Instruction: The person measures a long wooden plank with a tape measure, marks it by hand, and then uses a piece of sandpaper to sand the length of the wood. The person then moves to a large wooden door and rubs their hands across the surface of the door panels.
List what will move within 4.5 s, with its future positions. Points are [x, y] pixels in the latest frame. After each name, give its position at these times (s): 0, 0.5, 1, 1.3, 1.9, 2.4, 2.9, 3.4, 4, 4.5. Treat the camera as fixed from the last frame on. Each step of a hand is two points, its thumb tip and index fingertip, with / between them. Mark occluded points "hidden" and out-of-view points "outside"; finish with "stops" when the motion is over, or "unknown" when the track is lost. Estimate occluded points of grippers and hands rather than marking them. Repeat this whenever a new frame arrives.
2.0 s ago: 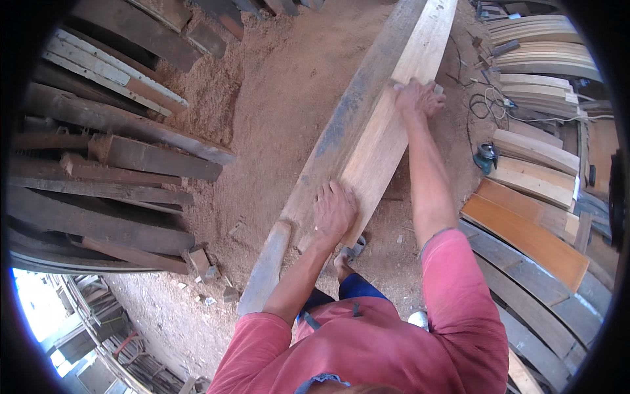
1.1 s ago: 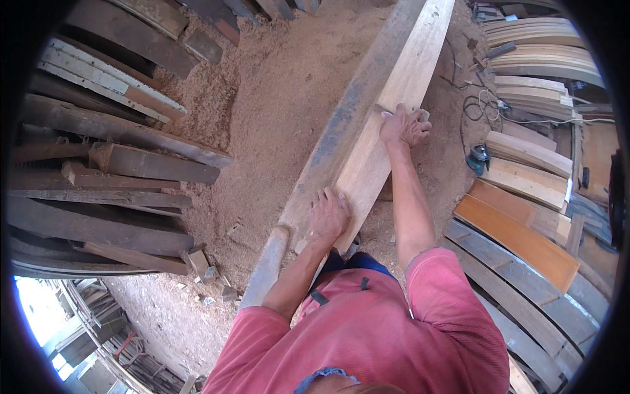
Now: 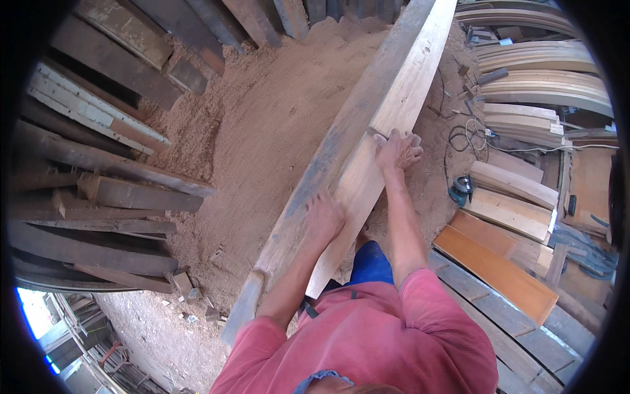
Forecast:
wooden marking gauge: [399, 141] [419, 100] [428, 75] [424, 75] [435, 59] [434, 66] [443, 39] [447, 30] [443, 19] [446, 23]
left hand: [338, 204]/[325, 196] [353, 183]/[340, 182] [348, 192]/[336, 190] [344, 188]/[331, 187] [346, 201]/[335, 198] [403, 90]/[393, 85] [400, 92]/[390, 90] [396, 101]/[386, 99] [390, 109]/[379, 107] [412, 48]/[401, 43]
right hand: [381, 138]/[396, 137] [403, 95]/[415, 96] [414, 71]/[423, 73] [411, 71]/[419, 72] [422, 56]/[431, 58] [420, 62]/[428, 61] [431, 34]/[438, 37] [434, 25]/[440, 29] [431, 14]/[438, 19] [434, 16]/[441, 19]

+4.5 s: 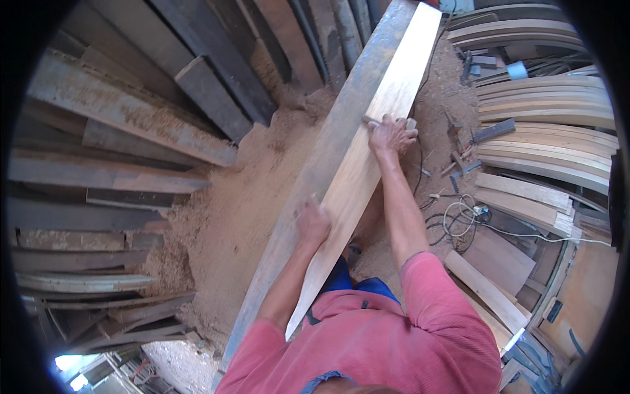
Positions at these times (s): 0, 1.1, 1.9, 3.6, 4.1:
wooden marking gauge: [394, 126] [432, 38] [434, 15] hidden hidden
left hand: [324, 207]/[313, 197] [349, 194]/[339, 185] [383, 101]/[374, 96] [378, 106]/[362, 105] [376, 119]/[367, 125]
right hand: [372, 121]/[387, 118] [417, 32]/[429, 36] [422, 11]/[433, 15] [434, 79]/[436, 83] outside

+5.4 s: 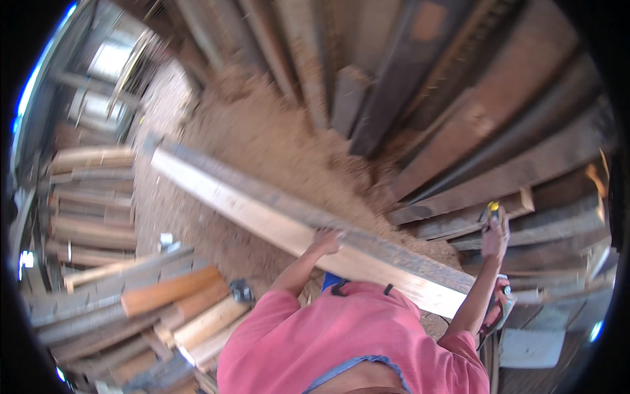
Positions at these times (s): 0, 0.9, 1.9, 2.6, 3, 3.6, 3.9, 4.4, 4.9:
yellow and black tape measure: [493, 210] [266, 238] [260, 179] [262, 185] [233, 172] [214, 170] [216, 169] [225, 175] [331, 191]
left hand: [341, 248]/[344, 232] [271, 243]/[273, 241] [248, 229]/[249, 230] [250, 228]/[252, 230] [256, 201]/[235, 211] [259, 202]/[237, 211] [260, 203]/[236, 211] [259, 203]/[238, 211] [247, 204]/[233, 207]
right hand: [494, 216]/[500, 205] [266, 248]/[267, 234] [270, 184]/[259, 175] [266, 190]/[261, 186] [238, 176]/[236, 172] [218, 173]/[217, 171] [219, 172]/[218, 171] [228, 178]/[225, 173] [339, 181]/[338, 178]

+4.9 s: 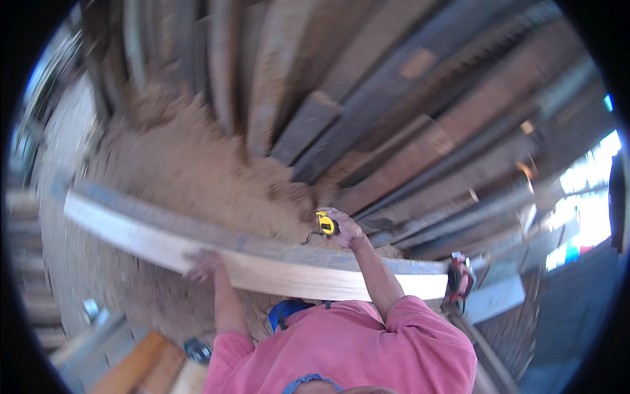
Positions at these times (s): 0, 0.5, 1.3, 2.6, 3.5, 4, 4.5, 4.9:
wooden marking gauge: hidden hidden hidden hidden [309, 365] [286, 359] [300, 363] [353, 345]
yellow and black tape measure: [327, 225] [521, 202] [534, 189] [537, 197] stops
left hand: [198, 249]/[181, 255] [242, 262]/[220, 258] [278, 271]/[260, 268] [358, 298]/[382, 281] [368, 276]/[392, 259] [384, 293]/[402, 267] [373, 282]/[397, 262] [384, 322]/[392, 306]
right hand: [329, 213]/[322, 210] [511, 197]/[522, 196] [526, 188]/[539, 189] [355, 346]/[352, 348] [292, 362]/[287, 362] [282, 357]/[276, 360] [300, 368]/[297, 364] [356, 374]/[355, 365]

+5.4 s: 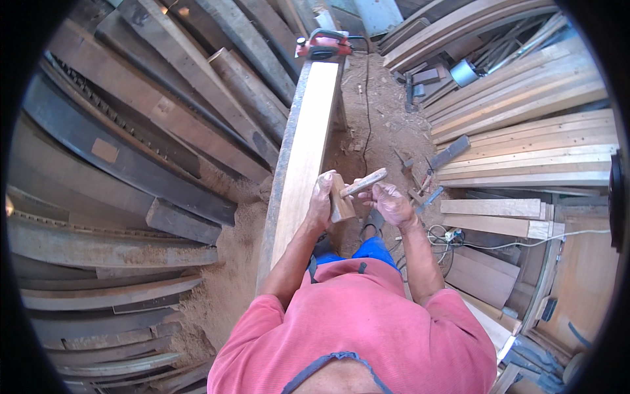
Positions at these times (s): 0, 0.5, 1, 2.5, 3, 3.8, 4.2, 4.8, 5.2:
wooden marking gauge: [346, 194] [346, 223] [334, 224] [342, 115] [324, 173] [325, 172] [318, 259] [309, 278] [317, 242]
left hand: [326, 176]/[336, 172] [337, 194]/[338, 187] [312, 209]/[315, 201] [305, 225]/[284, 212] [296, 228]/[282, 220] [276, 291]/[275, 292] [281, 291]/[277, 290] [275, 291]/[273, 288] [276, 335]/[270, 329]
right hand: [374, 186]/[359, 181] [347, 208]/[338, 221] [328, 217]/[332, 226] [314, 117]/[331, 113] [301, 179]/[319, 172] [302, 185]/[319, 174] [291, 271]/[306, 262] [284, 288]/[297, 280] [288, 261]/[302, 251]

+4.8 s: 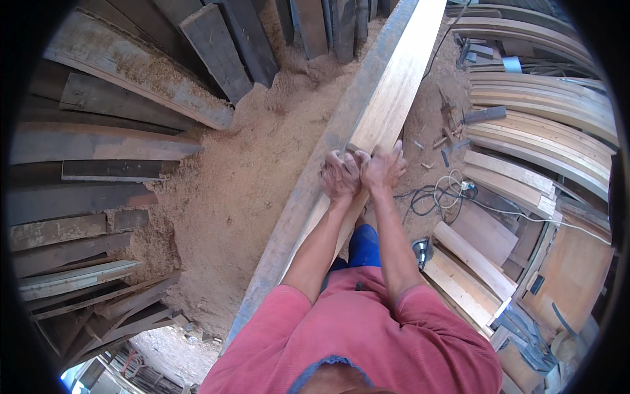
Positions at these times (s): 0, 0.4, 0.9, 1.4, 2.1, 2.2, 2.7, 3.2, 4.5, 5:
wooden marking gauge: [374, 158] [393, 125] [356, 187] [384, 136] [354, 201] [365, 189] [371, 175] [373, 160] [318, 264] [323, 265]
left hand: [348, 153]/[336, 154] [314, 227]/[301, 220] [292, 250]/[283, 247] [295, 252]/[287, 249] [304, 252]/[294, 247] [305, 253]/[297, 248] [305, 254]/[297, 250] [300, 252]/[286, 246] [283, 297]/[274, 292] [285, 296]/[276, 291]
right hand: [361, 152]/[376, 148] [377, 119]/[393, 116] [336, 186]/[352, 180] [369, 133]/[383, 129] [338, 201]/[353, 193] [348, 189]/[363, 182] [356, 175]/[371, 168] [354, 158]/[372, 152] [302, 263]/[317, 257] [304, 268]/[320, 260]

